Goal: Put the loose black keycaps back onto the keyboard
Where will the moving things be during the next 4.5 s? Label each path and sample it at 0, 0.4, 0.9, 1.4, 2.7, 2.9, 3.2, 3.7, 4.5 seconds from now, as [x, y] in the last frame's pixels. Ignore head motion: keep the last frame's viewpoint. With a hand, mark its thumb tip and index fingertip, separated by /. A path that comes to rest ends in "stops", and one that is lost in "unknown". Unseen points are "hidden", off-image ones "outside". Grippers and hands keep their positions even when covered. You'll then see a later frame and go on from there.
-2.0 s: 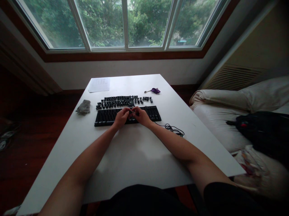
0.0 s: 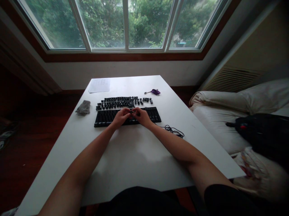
black keycap: [131, 112] [131, 112] [131, 112] [131, 112] [130, 112] [130, 113] [131, 113] [130, 112] [138, 104]
left hand: [131, 115]/[130, 112] [132, 115]/[129, 113] [131, 114]/[130, 113] [131, 113]/[130, 112] [130, 112]/[130, 113] [130, 113]/[130, 113] [130, 112]/[130, 112] [128, 111]/[130, 112] [132, 119]/[134, 119]
right hand: [133, 114]/[132, 112] [132, 114]/[131, 112] [132, 114]/[132, 111] [133, 116]/[131, 112] [132, 117]/[131, 113] [132, 117]/[131, 113] [131, 117]/[131, 113] [133, 116]/[132, 112] [138, 105]/[138, 103]

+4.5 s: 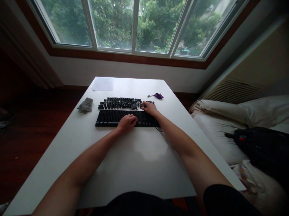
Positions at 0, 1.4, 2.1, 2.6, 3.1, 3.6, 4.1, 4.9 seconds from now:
black keycap: [142, 106] [153, 110] [150, 110] [147, 113] [150, 116] [146, 115] [143, 115] [139, 115]
left hand: [136, 121]/[137, 122] [139, 124]/[136, 122] [140, 126]/[141, 122] [139, 126]/[140, 122] [139, 126]/[140, 122] [141, 123]/[142, 118] [139, 121]/[140, 119] [137, 119]/[137, 119]
right hand: [142, 108]/[142, 106] [153, 109]/[152, 111] [150, 109]/[149, 111] [147, 114]/[148, 115] [153, 117]/[150, 117] [149, 115]/[146, 115] [145, 115]/[143, 115] [141, 115]/[139, 115]

